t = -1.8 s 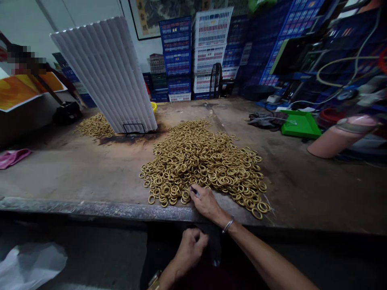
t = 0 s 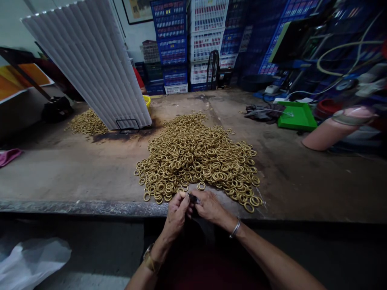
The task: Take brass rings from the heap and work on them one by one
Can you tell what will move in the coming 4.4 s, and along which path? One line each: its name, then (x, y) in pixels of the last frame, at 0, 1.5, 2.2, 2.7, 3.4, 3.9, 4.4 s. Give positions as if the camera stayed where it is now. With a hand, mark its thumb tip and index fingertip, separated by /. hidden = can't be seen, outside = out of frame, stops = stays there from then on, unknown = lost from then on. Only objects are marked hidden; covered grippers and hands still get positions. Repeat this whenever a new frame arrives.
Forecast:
small dark snips: (194, 199) (187, 185) (200, 189) (199, 188) (190, 199) (185, 189) (193, 191)
brass ring: (189, 197) (172, 209) hidden hidden hidden hidden hidden
brass ring: hidden hidden (188, 196) (188, 198) (185, 198) (170, 217) (173, 211)
left hand: (189, 196)/(190, 203) (171, 200)/(172, 205) (189, 198)/(190, 200) (186, 198)/(188, 204) (184, 196)/(184, 203) (172, 200)/(176, 204) (173, 197)/(175, 202)
right hand: (196, 202)/(192, 202) (187, 188)/(186, 186) (187, 191)/(193, 196) (191, 191)/(193, 197) (193, 203)/(188, 202) (186, 193)/(185, 189) (195, 193)/(192, 189)

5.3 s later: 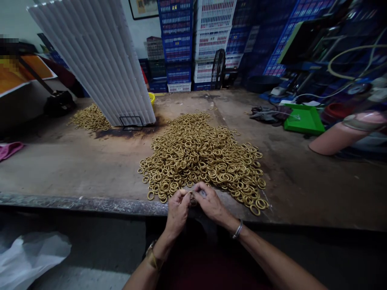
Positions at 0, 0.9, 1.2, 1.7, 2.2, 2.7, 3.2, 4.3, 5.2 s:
small dark snips: (203, 193) (200, 198) (196, 200) (197, 196) (199, 190) (204, 188) (201, 191) (198, 192) (189, 186)
brass ring: (192, 197) (192, 196) (191, 198) (172, 211) (173, 209) hidden hidden hidden hidden
brass ring: hidden hidden hidden (192, 202) (195, 197) (194, 197) (192, 198) (189, 205) (176, 208)
left hand: (192, 193)/(193, 200) (191, 195)/(191, 202) (191, 197)/(190, 204) (174, 193)/(175, 198) (177, 194)/(177, 198) (192, 198)/(196, 197) (192, 197)/(193, 205) (185, 204)/(184, 210) (178, 197)/(178, 198)
right hand: (194, 192)/(194, 195) (195, 197)/(195, 203) (195, 202)/(193, 206) (194, 199)/(196, 195) (197, 195)/(196, 195) (195, 194)/(197, 195) (193, 192)/(196, 199) (197, 196)/(193, 193) (192, 189)/(189, 187)

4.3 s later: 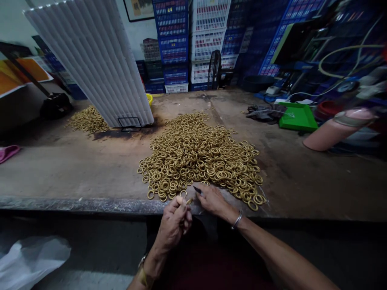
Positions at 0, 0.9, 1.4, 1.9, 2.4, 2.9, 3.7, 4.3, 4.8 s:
small dark snips: (198, 190) (189, 184) (206, 178) (202, 183) (197, 189) (199, 183) (201, 188) stops
brass ring: (189, 202) (176, 206) hidden hidden hidden hidden hidden hidden hidden
brass ring: hidden hidden (194, 187) (192, 189) (193, 188) (191, 191) (181, 203) hidden hidden
left hand: (185, 200)/(185, 207) (178, 195)/(179, 196) (192, 194)/(194, 188) (195, 189)/(195, 194) (192, 186)/(192, 192) (191, 189)/(191, 196) (184, 188)/(184, 191) (190, 192)/(191, 195) (189, 197)/(190, 202)
right hand: (197, 193)/(193, 191) (191, 187)/(189, 185) (196, 184)/(198, 185) (192, 184)/(197, 189) (196, 190)/(195, 193) (200, 188)/(197, 188) (190, 187)/(192, 193) (191, 185)/(195, 195) (193, 190)/(196, 196)

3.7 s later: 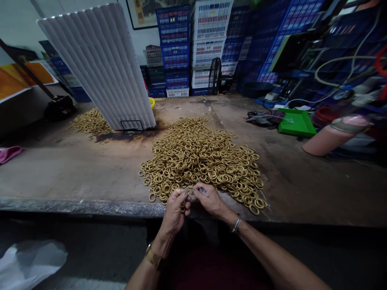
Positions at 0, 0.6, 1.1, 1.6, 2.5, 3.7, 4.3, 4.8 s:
small dark snips: (203, 191) (203, 189) (205, 189) (201, 214) (186, 201) (210, 199) (201, 212) (176, 195)
brass ring: (192, 197) (192, 195) (193, 200) (194, 211) hidden hidden hidden hidden
brass ring: hidden hidden hidden hidden hidden (199, 208) (198, 211) (171, 214)
left hand: (187, 191)/(186, 194) (193, 195)/(193, 198) (191, 200)/(192, 205) (193, 209)/(193, 216) (206, 237)/(203, 242) (199, 208)/(199, 213) (199, 210)/(198, 216) (168, 211)/(170, 213)
right hand: (192, 190)/(194, 196) (193, 188)/(197, 198) (195, 193)/(198, 199) (200, 215)/(196, 218) (187, 205)/(186, 199) (201, 201)/(202, 206) (204, 216)/(200, 217) (177, 197)/(174, 190)

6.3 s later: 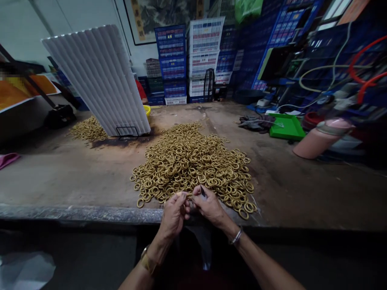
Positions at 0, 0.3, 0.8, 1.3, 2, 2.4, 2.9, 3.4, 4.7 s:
small dark snips: (203, 193) (201, 197) (200, 199) (191, 215) (190, 192) (191, 191) (204, 188) (201, 193) (191, 204)
brass ring: (189, 196) (190, 204) (188, 209) (185, 211) (175, 215) (172, 215) hidden hidden hidden
brass ring: hidden hidden hidden hidden hidden hidden (194, 199) (188, 197) (186, 200)
left hand: (186, 194)/(188, 197) (189, 202)/(190, 207) (186, 207)/(185, 215) (182, 208)/(181, 214) (172, 208)/(175, 214) (169, 207)/(175, 208) (180, 202)/(182, 201) (187, 197)/(190, 199) (188, 200)/(187, 206)
right hand: (191, 196)/(194, 197) (189, 201)/(194, 203) (189, 202)/(190, 206) (193, 218)/(187, 217) (192, 196)/(189, 187) (193, 195)/(191, 190) (195, 190)/(196, 193) (190, 194)/(193, 197) (194, 207)/(190, 206)

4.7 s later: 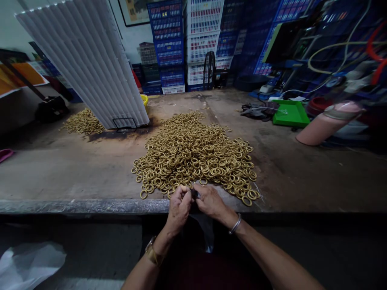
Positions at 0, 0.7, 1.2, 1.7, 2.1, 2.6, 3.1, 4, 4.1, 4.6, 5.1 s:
small dark snips: (194, 194) (200, 186) (198, 192) (201, 187) (202, 186) (202, 190) (193, 199) (197, 187) (197, 186) (191, 183) (204, 181)
brass ring: (190, 190) (182, 206) hidden hidden hidden hidden hidden hidden hidden hidden hidden
brass ring: hidden (190, 192) (189, 196) (190, 196) (190, 197) (191, 197) (189, 197) (183, 202) (178, 213) (176, 210) hidden
left hand: (193, 190)/(191, 196) (185, 188)/(187, 194) (187, 193)/(186, 193) (190, 194)/(190, 197) (189, 196)/(190, 199) (188, 196)/(189, 200) (190, 197)/(187, 202) (184, 201)/(182, 205) (180, 200)/(181, 204) (177, 199)/(179, 198) (183, 188)/(184, 192)
right hand: (197, 197)/(193, 195) (190, 188)/(191, 195) (189, 190)/(191, 196) (190, 187)/(194, 193) (191, 190)/(194, 194) (194, 189)/(191, 192) (196, 203)/(190, 204) unknown

